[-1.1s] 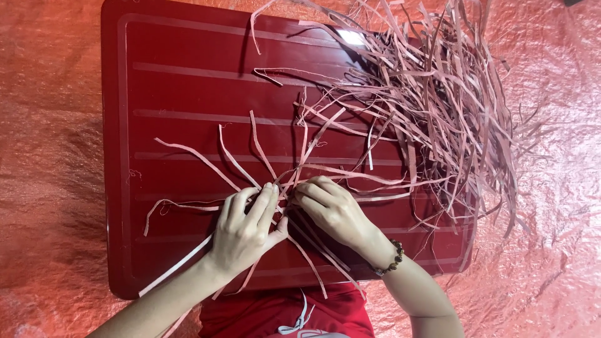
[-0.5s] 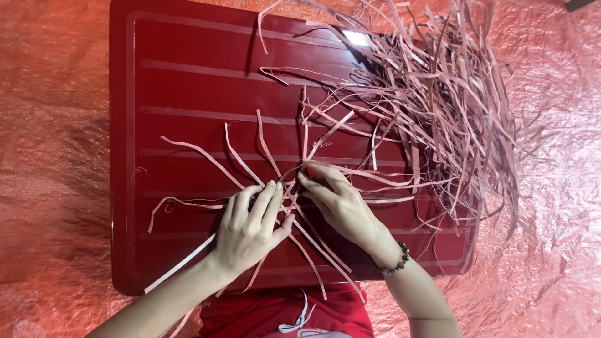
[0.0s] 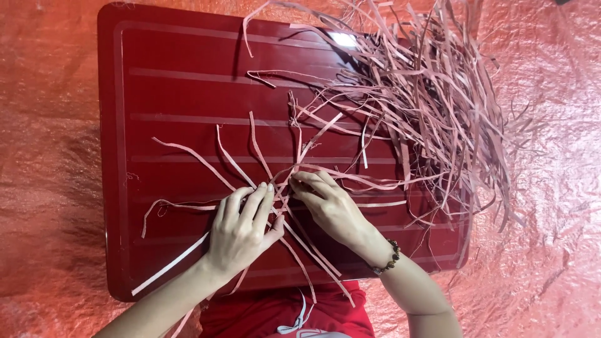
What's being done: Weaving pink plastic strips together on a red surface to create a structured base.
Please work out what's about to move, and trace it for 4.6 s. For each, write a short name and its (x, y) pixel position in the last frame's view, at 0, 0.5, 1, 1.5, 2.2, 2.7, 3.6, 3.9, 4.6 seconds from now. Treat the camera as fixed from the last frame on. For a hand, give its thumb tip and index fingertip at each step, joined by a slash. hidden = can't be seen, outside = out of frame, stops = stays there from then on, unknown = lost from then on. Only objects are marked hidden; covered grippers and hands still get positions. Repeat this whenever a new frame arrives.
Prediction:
woven pink strip base: (279, 201) (275, 201) (273, 200) (272, 203) (274, 203) (273, 204) stops
left hand: (280, 214)/(270, 191) (263, 202)/(264, 186) (263, 202)/(264, 187) (244, 212)/(275, 186) (240, 211)/(273, 188) (240, 206)/(273, 189) (200, 235)/(237, 200) (188, 247)/(228, 212) (252, 219)/(263, 159)
right hand: (295, 192)/(289, 188) (287, 204)/(287, 184) (289, 198)/(285, 186) (287, 200)/(287, 192) (293, 199)/(291, 201) (293, 203)/(289, 194) (301, 199)/(296, 187) (300, 197)/(294, 188) (310, 196)/(303, 186)

